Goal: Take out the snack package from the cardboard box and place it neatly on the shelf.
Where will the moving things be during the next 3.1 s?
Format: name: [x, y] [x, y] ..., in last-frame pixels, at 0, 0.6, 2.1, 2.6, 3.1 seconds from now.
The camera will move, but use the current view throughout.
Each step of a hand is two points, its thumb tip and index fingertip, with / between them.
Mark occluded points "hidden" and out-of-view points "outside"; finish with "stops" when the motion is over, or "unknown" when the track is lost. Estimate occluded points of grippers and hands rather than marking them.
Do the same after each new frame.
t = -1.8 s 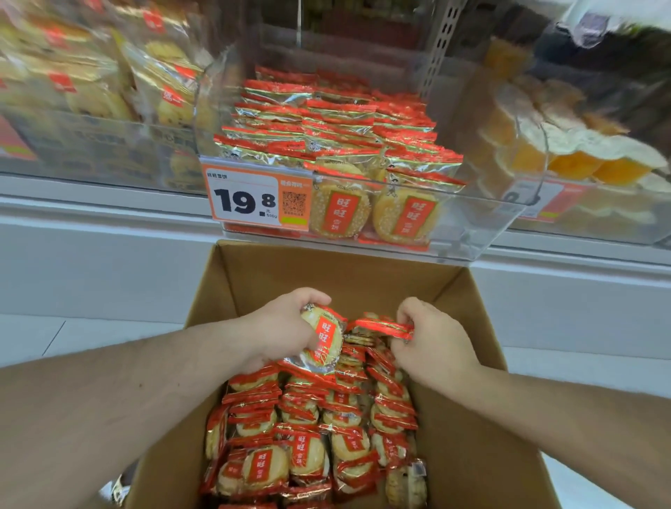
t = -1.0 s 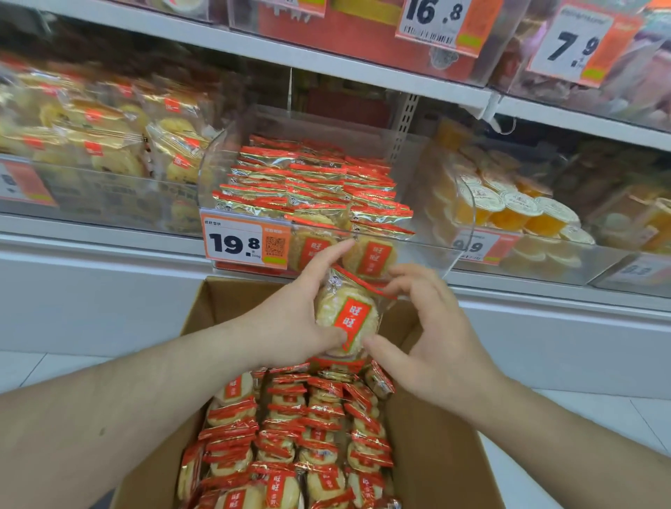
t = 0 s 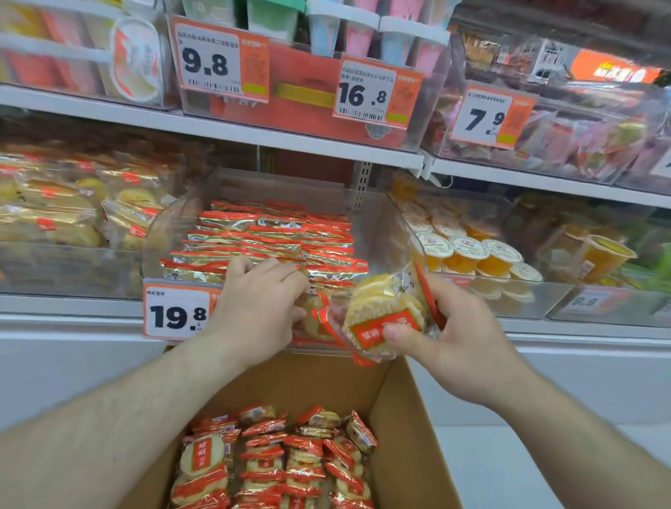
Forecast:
clear plastic shelf bin: [281, 257] [274, 293] [281, 292] [282, 291] [293, 286]
bunch of red-edged rice cracker packets: [382, 315] [387, 203] hidden hidden [355, 254]
left hand: [287, 323]/[294, 304] [306, 346]/[286, 338] [303, 343]/[276, 337] [303, 344]/[276, 336] [318, 331]/[302, 323]
right hand: [379, 330]/[384, 294] [393, 215]/[407, 186] unknown

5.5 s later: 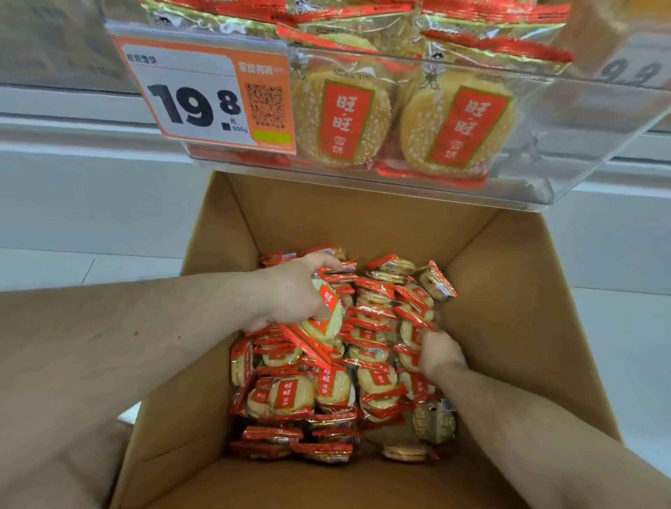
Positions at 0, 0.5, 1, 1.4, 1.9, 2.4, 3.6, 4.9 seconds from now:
clear plastic shelf bin: [377, 89] [377, 89] [377, 89] [377, 89] [377, 89] [367, 65] [386, 80] [380, 59]
bunch of red-edged rice cracker packets: hidden [316, 313] [323, 300] [412, 273] [485, 201] outside outside outside

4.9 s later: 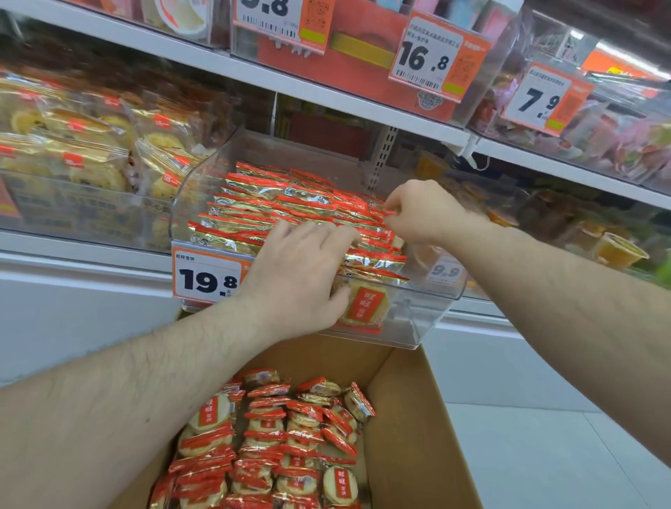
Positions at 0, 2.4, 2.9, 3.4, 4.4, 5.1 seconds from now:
bunch of red-edged rice cracker packets: [384, 218] hidden [394, 230] [394, 230] [394, 230] hidden
bunch of red-edged rice cracker packets: hidden hidden hidden [340, 391] [361, 384] [467, 238]

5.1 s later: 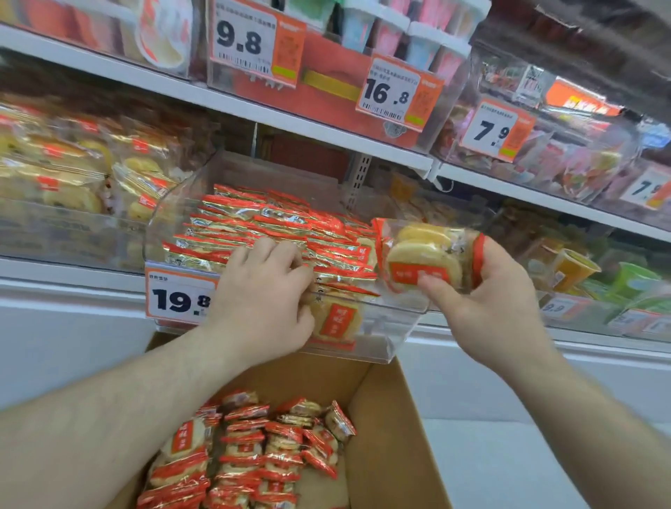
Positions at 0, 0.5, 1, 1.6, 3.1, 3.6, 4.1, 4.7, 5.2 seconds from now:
clear plastic shelf bin: [285, 257] [293, 261] [291, 263] [291, 263] [289, 292] stops
bunch of red-edged rice cracker packets: [428, 257] [356, 223] [370, 232] [366, 251] [371, 256] stops
bunch of red-edged rice cracker packets: hidden hidden hidden hidden hidden hidden [278, 475] [238, 473] [256, 447]
left hand: [302, 309]/[296, 293] [313, 312]/[296, 295] [312, 310]/[298, 294] [312, 310]/[298, 293] [277, 454]/[283, 436] unknown
right hand: [413, 278]/[431, 251] [381, 206]/[372, 208] [367, 229]/[365, 218] [365, 255]/[369, 226] unknown

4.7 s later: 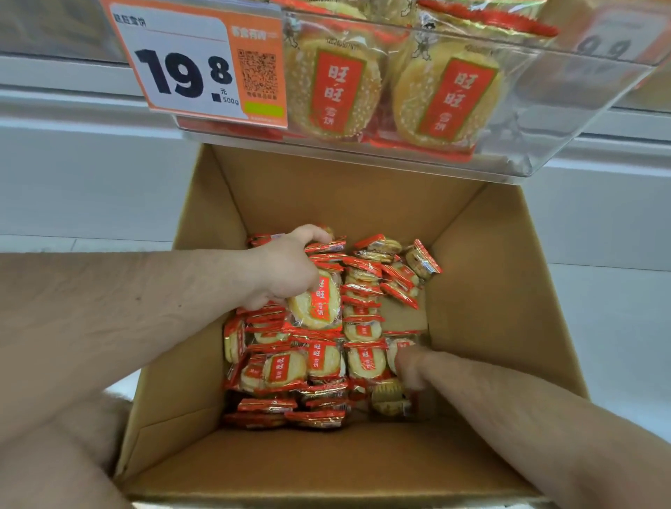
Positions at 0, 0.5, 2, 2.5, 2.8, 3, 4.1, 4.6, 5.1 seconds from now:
clear plastic shelf bin: [362, 68] [362, 68] [362, 68] [362, 68] [354, 16] [355, 15] [358, 4] outside [362, 24]
bunch of red-edged rice cracker packets: [316, 300] [331, 280] [464, 193] hidden outside outside outside stops
left hand: [316, 287]/[337, 241] [326, 271]/[347, 237] [432, 234]/[470, 113] outside [430, 52]/[391, 27] [420, 64]/[383, 33] [435, 40]/[403, 12] [409, 29]/outside [361, 257]/[368, 257]
right hand: [413, 376]/[399, 367] [432, 286]/[429, 286] [433, 223]/[440, 164] outside outside outside [514, 38]/outside outside [387, 246]/[392, 249]

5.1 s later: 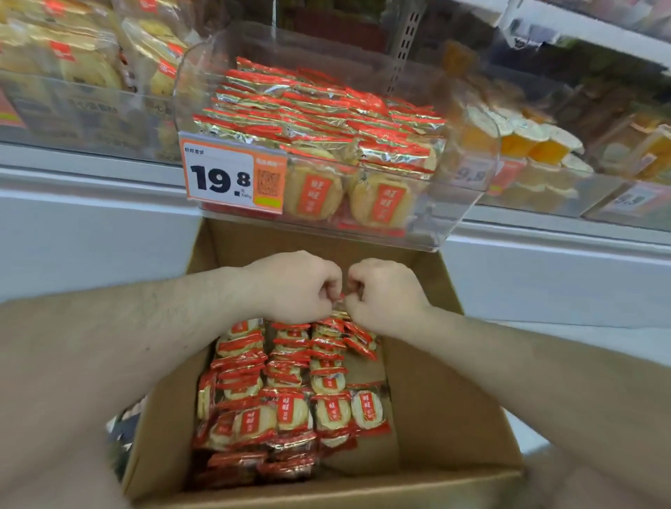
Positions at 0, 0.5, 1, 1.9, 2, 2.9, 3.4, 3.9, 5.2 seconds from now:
bunch of red-edged rice cracker packets: hidden hidden [289, 320] [280, 317] [279, 320] [352, 295] [384, 289] [411, 250] [440, 126]
left hand: [332, 300]/[337, 301] [295, 322]/[301, 325] [297, 313]/[292, 318] [280, 308]/[276, 301] [283, 305]/[271, 301] [351, 271]/[367, 288] [386, 303]/[395, 265] [411, 269]/[417, 204] [366, 171]/[351, 154]
right hand: [350, 294]/[354, 296] [340, 343]/[336, 340] [346, 335]/[340, 338] [343, 357]/[337, 353] [343, 358]/[341, 352] [382, 323]/[381, 319] [403, 281]/[409, 227] [400, 272]/[410, 237] [421, 116]/[422, 95]

